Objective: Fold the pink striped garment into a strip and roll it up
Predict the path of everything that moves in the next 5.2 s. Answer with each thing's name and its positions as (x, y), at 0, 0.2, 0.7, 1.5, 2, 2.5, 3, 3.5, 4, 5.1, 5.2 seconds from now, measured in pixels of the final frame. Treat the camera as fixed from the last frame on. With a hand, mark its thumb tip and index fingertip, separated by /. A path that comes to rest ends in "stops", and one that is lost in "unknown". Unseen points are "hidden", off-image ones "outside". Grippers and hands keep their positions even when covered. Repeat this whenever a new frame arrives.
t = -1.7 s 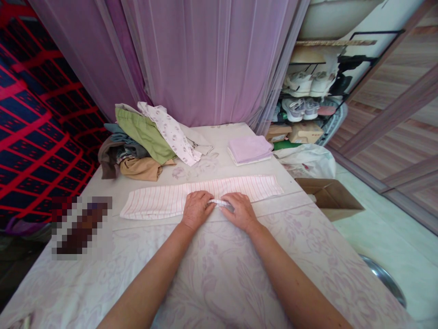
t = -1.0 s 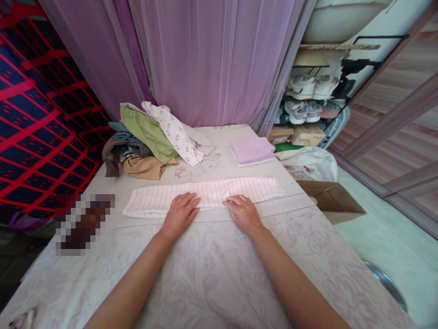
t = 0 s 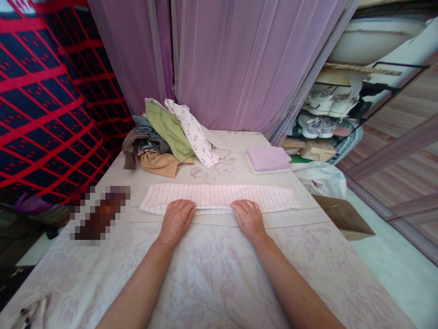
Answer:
left hand: (195, 209)/(197, 208) (196, 212)/(197, 211) (201, 219)/(203, 203) (196, 213)/(198, 201) (190, 210)/(190, 210) (187, 202)/(190, 201) (192, 203)/(193, 199) (196, 201)/(195, 202) stops
right hand: (234, 209)/(230, 208) (233, 211)/(229, 210) (218, 200)/(213, 199) (207, 183)/(206, 184) (216, 196)/(210, 197) (220, 197)/(214, 197) (214, 200)/(211, 197) (212, 200)/(212, 200) (214, 198)/(214, 200) (206, 201)/(204, 201) (208, 201)/(205, 203)

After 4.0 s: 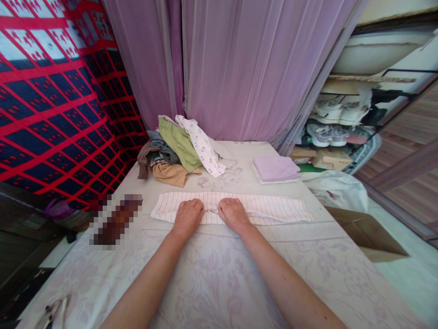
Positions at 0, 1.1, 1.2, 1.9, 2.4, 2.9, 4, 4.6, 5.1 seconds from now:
left hand: (203, 210)/(202, 212) (202, 210)/(202, 212) (202, 210)/(202, 213) (202, 213)/(203, 213) (202, 216)/(202, 212) (192, 213)/(194, 211) (186, 212)/(188, 213) (197, 218)/(197, 211) (202, 221)/(205, 217)
right hand: (220, 208)/(220, 209) (213, 211)/(211, 211) (214, 211)/(211, 213) (221, 208)/(219, 207) (220, 213)/(220, 215) (217, 216)/(216, 216) (221, 209)/(219, 211) (217, 215)/(216, 211) (224, 218)/(220, 218)

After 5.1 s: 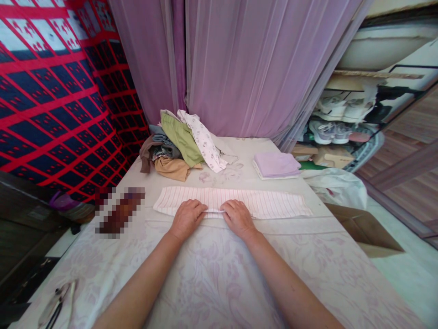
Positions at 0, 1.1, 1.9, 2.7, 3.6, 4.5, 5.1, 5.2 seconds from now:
pink striped garment: (222, 199) (226, 200) stops
left hand: (203, 214)/(206, 210) (206, 217)/(208, 215) (195, 190)/(194, 192) (175, 188)/(178, 185) (226, 212)/(226, 206) (229, 214)/(225, 205) (204, 213)/(203, 206) (201, 213)/(200, 206)
right hand: (225, 211)/(220, 212) (234, 215)/(226, 214) (237, 190)/(235, 191) (241, 193)/(236, 192) (249, 218)/(244, 210) (245, 211)/(243, 208) stops

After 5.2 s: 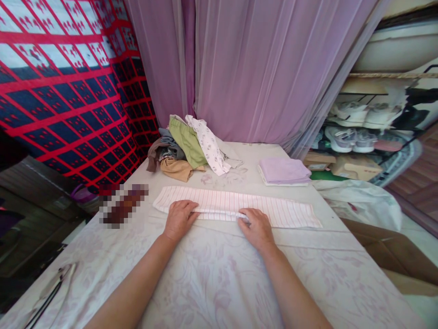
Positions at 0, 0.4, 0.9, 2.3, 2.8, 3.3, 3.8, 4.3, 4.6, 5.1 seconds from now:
left hand: (198, 213)/(199, 207) (197, 209)/(198, 208) (196, 206)/(199, 205) (198, 213)/(202, 209) (198, 212)/(201, 211) (198, 214)/(201, 212) (197, 215)/(198, 213) (195, 215)/(199, 213) (189, 213)/(195, 210) (169, 208)/(174, 207)
right hand: (241, 218)/(239, 213) (214, 227)/(208, 220) (201, 225)/(198, 214) (210, 233)/(207, 217) (202, 224)/(207, 212) (204, 224)/(209, 215) (246, 233)/(244, 225) (261, 227)/(249, 221) (259, 226)/(250, 215) (234, 225)/(229, 211)

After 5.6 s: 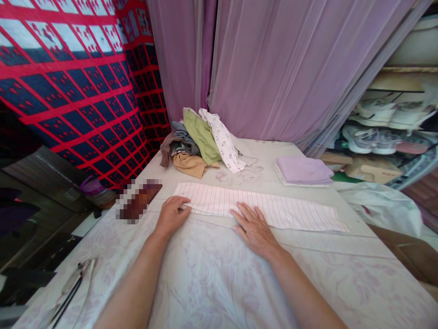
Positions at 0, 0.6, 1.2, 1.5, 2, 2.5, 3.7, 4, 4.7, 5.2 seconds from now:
left hand: (188, 207)/(190, 203) (181, 208)/(186, 208) (173, 205)/(176, 196) (176, 205)/(177, 194) (181, 198)/(181, 187) (179, 195)/(187, 184) (180, 200)/(182, 187) (179, 202)/(184, 189) (187, 206)/(190, 203) (184, 208)/(186, 209)
right hand: (237, 225)/(231, 211) (238, 223)/(231, 212) (207, 213)/(204, 210) (209, 209)/(205, 209) (214, 204)/(211, 206) (216, 202)/(212, 204) (205, 216)/(200, 212) (205, 216)/(200, 213) (212, 211)/(208, 210) (215, 211)/(207, 211)

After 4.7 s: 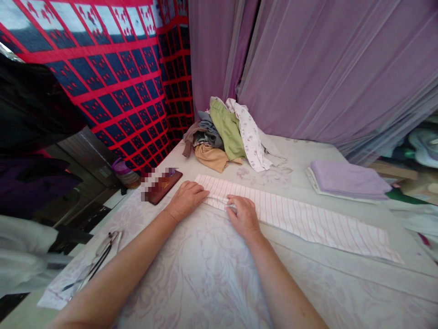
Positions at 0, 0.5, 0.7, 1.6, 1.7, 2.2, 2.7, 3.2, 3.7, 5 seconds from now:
pink striped garment: (268, 207) (267, 207) (268, 207) (268, 208) (269, 208) (267, 208) (270, 205) (278, 208) (285, 206) (283, 203)
left hand: (205, 198)/(208, 195) (202, 200)/(204, 200) (199, 199)/(200, 198) (191, 194)/(195, 193) (185, 192)/(191, 189) (215, 207)/(217, 193) (221, 199)/(221, 194) (255, 219)/(257, 209) (294, 224)/(292, 224) (294, 231)/(304, 227)
right hand: (230, 207)/(226, 205) (233, 207)/(225, 206) (233, 208)/(225, 206) (228, 208)/(224, 209) (228, 208)/(224, 209) (228, 209)/(224, 209) (246, 220)/(241, 206) (315, 230)/(307, 224) (312, 229)/(308, 227) (315, 235)/(309, 232)

